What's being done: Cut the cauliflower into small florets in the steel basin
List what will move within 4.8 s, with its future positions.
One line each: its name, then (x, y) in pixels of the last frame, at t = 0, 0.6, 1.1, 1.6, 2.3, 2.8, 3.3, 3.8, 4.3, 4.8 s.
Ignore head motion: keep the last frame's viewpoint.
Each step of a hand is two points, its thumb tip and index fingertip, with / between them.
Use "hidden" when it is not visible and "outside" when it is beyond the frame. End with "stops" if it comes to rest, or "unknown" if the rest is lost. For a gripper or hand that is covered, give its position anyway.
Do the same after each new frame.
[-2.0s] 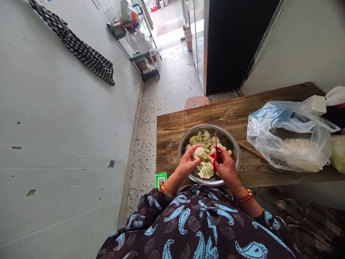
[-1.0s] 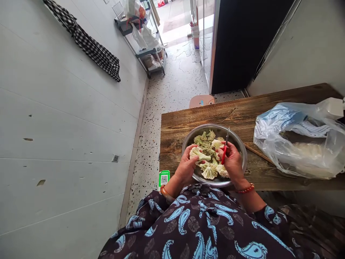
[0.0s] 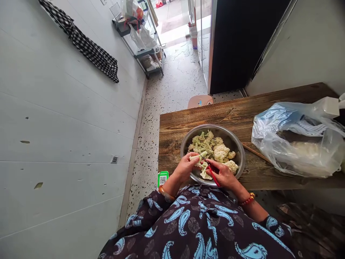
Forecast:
red-handled scissors: (211, 171) (213, 170) (217, 169) (217, 172) (218, 174) (215, 174) (215, 174) (215, 174) (215, 173) (225, 164)
cauliflower floret: (197, 157) (199, 155) (199, 149) (200, 149) (198, 151) (192, 149) (198, 150) (201, 150) stops
left hand: (201, 158)/(200, 157) (204, 159)/(202, 157) (199, 152)/(198, 144) (201, 155)/(201, 144) (199, 156)/(198, 144) (191, 152)/(195, 144) (198, 154)/(199, 145) (201, 156)/(201, 144) (201, 154)/(201, 145) (201, 153)/(201, 148)
right hand: (207, 170)/(205, 161) (207, 169)/(204, 169) (211, 168)/(207, 164) (211, 173)/(207, 165) (212, 176)/(208, 169) (211, 179)/(209, 167) (211, 179)/(208, 168) (211, 178)/(208, 166) (210, 176)/(207, 169) (217, 166)/(218, 159)

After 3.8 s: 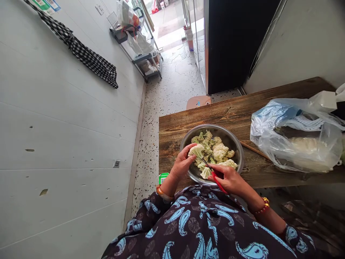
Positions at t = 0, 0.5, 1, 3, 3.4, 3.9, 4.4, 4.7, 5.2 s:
red-handled scissors: (212, 173) (212, 173) (222, 164) (220, 158) (216, 171) (215, 173) (215, 172) (215, 173) (218, 173)
left hand: (197, 156)/(197, 145) (197, 155)/(197, 145) (197, 153)/(197, 149) (197, 158)/(197, 148) (194, 151)/(194, 149) (194, 153)/(196, 150) (195, 153)/(198, 154) (195, 152)/(199, 154) (195, 151)/(196, 150)
right hand: (208, 177)/(205, 166) (207, 176)/(204, 169) (213, 165)/(214, 158) (214, 158)/(214, 148) (212, 175)/(209, 165) (209, 176)/(206, 167) (209, 175)/(205, 168) (210, 175)/(206, 168) (213, 175)/(210, 166)

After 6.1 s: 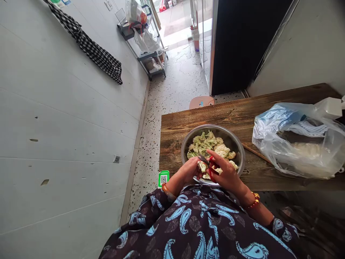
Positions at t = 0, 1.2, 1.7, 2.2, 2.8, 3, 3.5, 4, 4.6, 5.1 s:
red-handled scissors: (209, 165) (222, 158) (233, 151) (250, 152) (256, 168) (251, 168) (246, 167) (219, 153) (213, 156) (213, 155)
small cauliflower floret: (202, 165) (210, 164) (197, 155) (199, 147) hidden hidden hidden hidden hidden hidden
large cauliflower piece: (222, 150) (222, 150) (222, 150) (222, 150) (227, 147) (228, 147) (218, 144) (202, 153) (195, 156) (197, 150)
left hand: (205, 159)/(208, 166) (208, 162)/(208, 160) (198, 153)/(196, 152) (203, 147)/(200, 144) (225, 155)/(219, 150) (227, 156)/(220, 148) (210, 148)/(210, 147) (198, 161)/(197, 150) (196, 161)/(195, 149) (200, 157)/(195, 143)
right hand: (210, 169)/(206, 151) (215, 162)/(216, 151) (225, 153)/(228, 147) (241, 151)/(245, 147) (248, 167)/(251, 164) (244, 166)/(246, 163) (238, 165)/(240, 161) (210, 158)/(215, 147) (202, 163)/(212, 149) (205, 159)/(210, 152)

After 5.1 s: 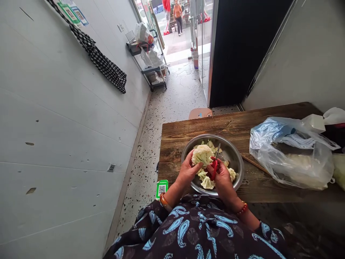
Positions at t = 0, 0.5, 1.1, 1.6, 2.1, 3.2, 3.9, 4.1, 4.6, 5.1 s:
red-handled scissors: (216, 162) (213, 160) (215, 164) (220, 168) (230, 160) (229, 161) (222, 159) (221, 160) (225, 164) (232, 161)
large cauliflower piece: (203, 155) (204, 153) (210, 153) (215, 152) (219, 154) (224, 153) (214, 154) (214, 153) (220, 152) (224, 153)
left hand: (203, 163)/(198, 151) (203, 158)/(202, 164) (209, 160)/(206, 164) (211, 163)/(210, 167) (208, 164)/(200, 153) (209, 154)/(208, 158) (214, 157)/(212, 159) (216, 157)/(214, 158) (220, 166)/(216, 166) (206, 157)/(200, 155)
right hand: (208, 165)/(212, 159) (205, 164)/(210, 158) (212, 158)/(210, 159) (215, 158)/(210, 161) (223, 159)/(226, 156) (222, 158)/(227, 153) (215, 161)/(220, 155) (214, 161)/(218, 155) (219, 156)/(219, 157) (225, 159)/(228, 156)

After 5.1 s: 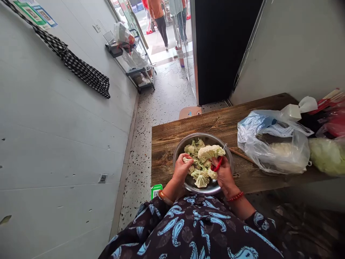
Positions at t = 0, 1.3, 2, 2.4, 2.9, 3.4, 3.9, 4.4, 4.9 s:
red-handled scissors: (220, 160) (211, 159) (213, 159) (214, 159) (215, 162) (222, 160) (220, 160) (227, 162) (209, 179)
large cauliflower piece: (211, 153) (200, 154) (203, 153) (204, 153) (204, 154) (208, 162) (197, 156) (195, 157) (195, 159)
cauliflower chunk: hidden hidden hidden hidden hidden (217, 151) (214, 156) stops
left hand: (194, 159)/(189, 157) (201, 160)/(199, 150) (202, 160)/(197, 153) (205, 160)/(198, 150) (208, 160)/(200, 149) (213, 166)/(207, 151) (200, 159)/(198, 153) (190, 156)/(190, 150) (189, 155)/(196, 158)
right hand: (213, 158)/(217, 155) (203, 162)/(207, 156) unknown

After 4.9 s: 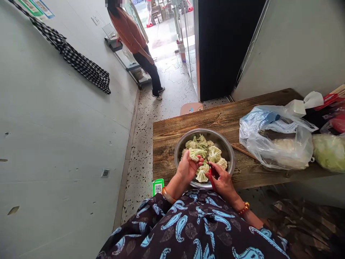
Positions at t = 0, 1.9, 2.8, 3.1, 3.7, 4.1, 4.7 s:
red-handled scissors: (210, 173) (210, 172) (212, 156) (216, 154) (213, 173) (210, 176) (209, 177)
large cauliflower piece: (196, 154) (200, 159) (201, 156) (204, 153) (193, 151) stops
left hand: (190, 150)/(197, 153) (203, 158)/(199, 161) (204, 160)/(201, 153) (205, 162)/(201, 150) (194, 152)/(191, 149) (195, 154)/(192, 150) (195, 155)/(192, 150)
right hand: (206, 173)/(207, 163) (206, 169)/(202, 171) (205, 159)/(207, 152) (208, 155)/(211, 151) (207, 174)/(204, 167) (204, 175)/(199, 171) (202, 176)/(199, 172)

